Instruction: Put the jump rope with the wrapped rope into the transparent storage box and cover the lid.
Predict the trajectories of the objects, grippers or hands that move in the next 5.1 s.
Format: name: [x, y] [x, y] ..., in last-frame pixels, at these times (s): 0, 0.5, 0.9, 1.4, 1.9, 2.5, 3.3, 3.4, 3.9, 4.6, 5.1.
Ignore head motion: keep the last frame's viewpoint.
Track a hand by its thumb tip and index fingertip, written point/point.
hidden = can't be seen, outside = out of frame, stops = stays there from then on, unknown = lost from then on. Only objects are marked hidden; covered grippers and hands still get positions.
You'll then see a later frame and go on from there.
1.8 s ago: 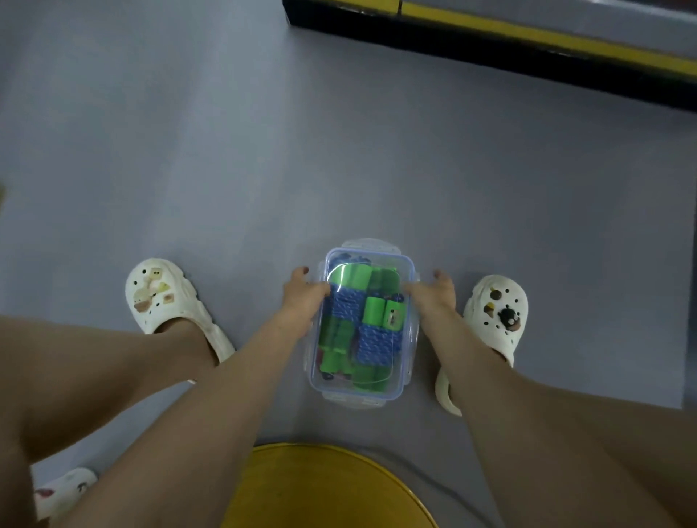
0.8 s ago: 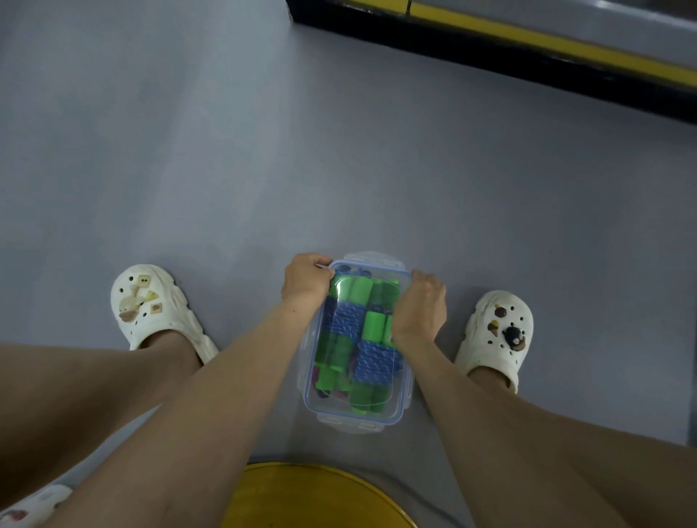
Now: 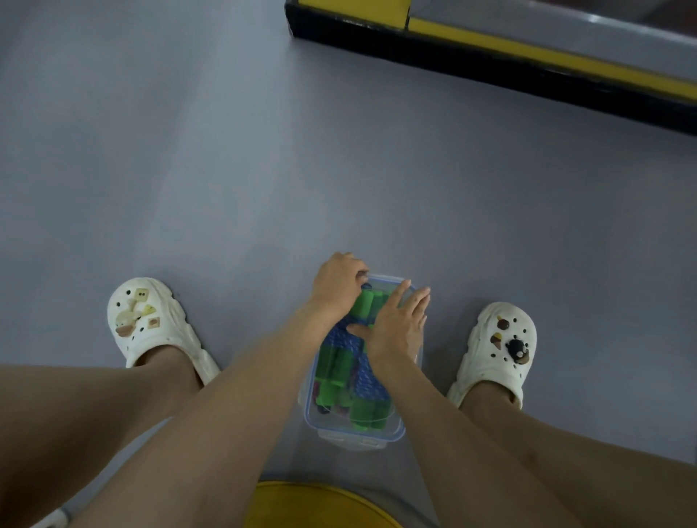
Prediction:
transparent lidded storage box of jump ropes: [363, 359] [362, 358] [363, 357] [364, 358] [341, 325] [346, 329] [345, 327] [345, 328] stops
left hand: [363, 270]/[363, 268] [377, 274]/[383, 277] [391, 275]/[390, 276] [394, 287]/[395, 278] [309, 265]/[295, 257] [296, 266]/[299, 258] [297, 268]/[297, 260] [297, 269]/[299, 263] [320, 272]/[323, 266] [388, 290]/[387, 283] [399, 291]/[401, 296]
right hand: [351, 322]/[412, 279] [351, 321]/[415, 280] [350, 321]/[423, 283] [350, 321]/[423, 282] [399, 308]/[410, 306] [422, 309]/[426, 315] stops

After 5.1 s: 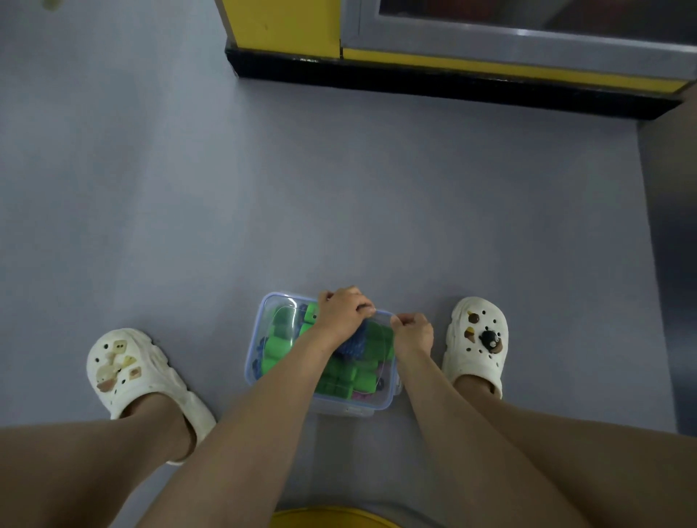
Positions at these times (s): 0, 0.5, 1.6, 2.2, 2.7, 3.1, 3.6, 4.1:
transparent lidded storage box of jump ropes: [323, 353] [322, 360] [351, 380] [352, 382] [352, 383] [357, 384] [344, 346] [348, 348]
left hand: [370, 303]/[373, 308] [346, 305]/[326, 297] [325, 310]/[325, 293] [330, 305]/[331, 302] [371, 301]/[367, 299] [359, 303]/[358, 306] [278, 313]/[286, 315] [308, 294]/[284, 296]
right hand: [395, 318]/[398, 320] [386, 294]/[379, 298] [384, 305]/[385, 309] [385, 304]/[386, 309] [382, 304]/[384, 309] [376, 302]/[375, 303] [393, 301]/[405, 300] [389, 304]/[403, 310]

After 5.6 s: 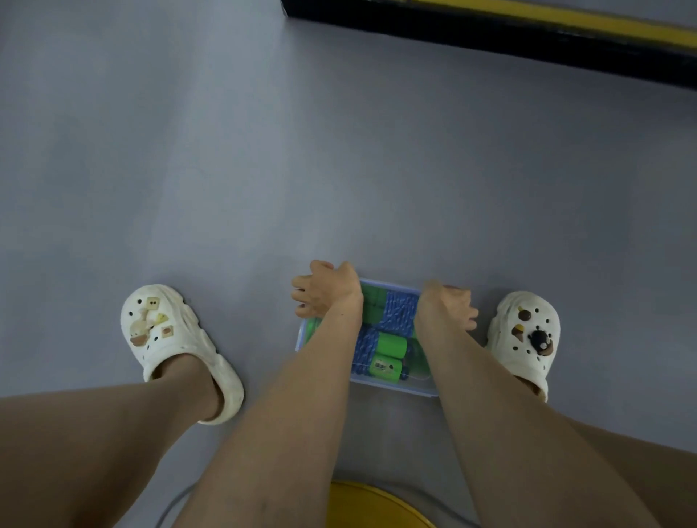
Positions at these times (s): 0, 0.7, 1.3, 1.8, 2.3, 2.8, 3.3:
transparent lidded storage box of jump ropes: [377, 333] [378, 335] [339, 287] [324, 234] [338, 127] [339, 63] [340, 52]
left hand: [337, 271]/[332, 271] [342, 277]/[347, 275] [281, 288]/[280, 284] [276, 262]/[279, 263] [304, 172]/[294, 180] [305, 125]/[306, 118] [314, 120]/[316, 107]
right hand: [441, 294]/[451, 298] [422, 286]/[424, 291] [383, 311]/[381, 329] [355, 262]/[367, 232] [360, 193]/[383, 184] [357, 134]/[354, 133] [356, 110]/[353, 110]

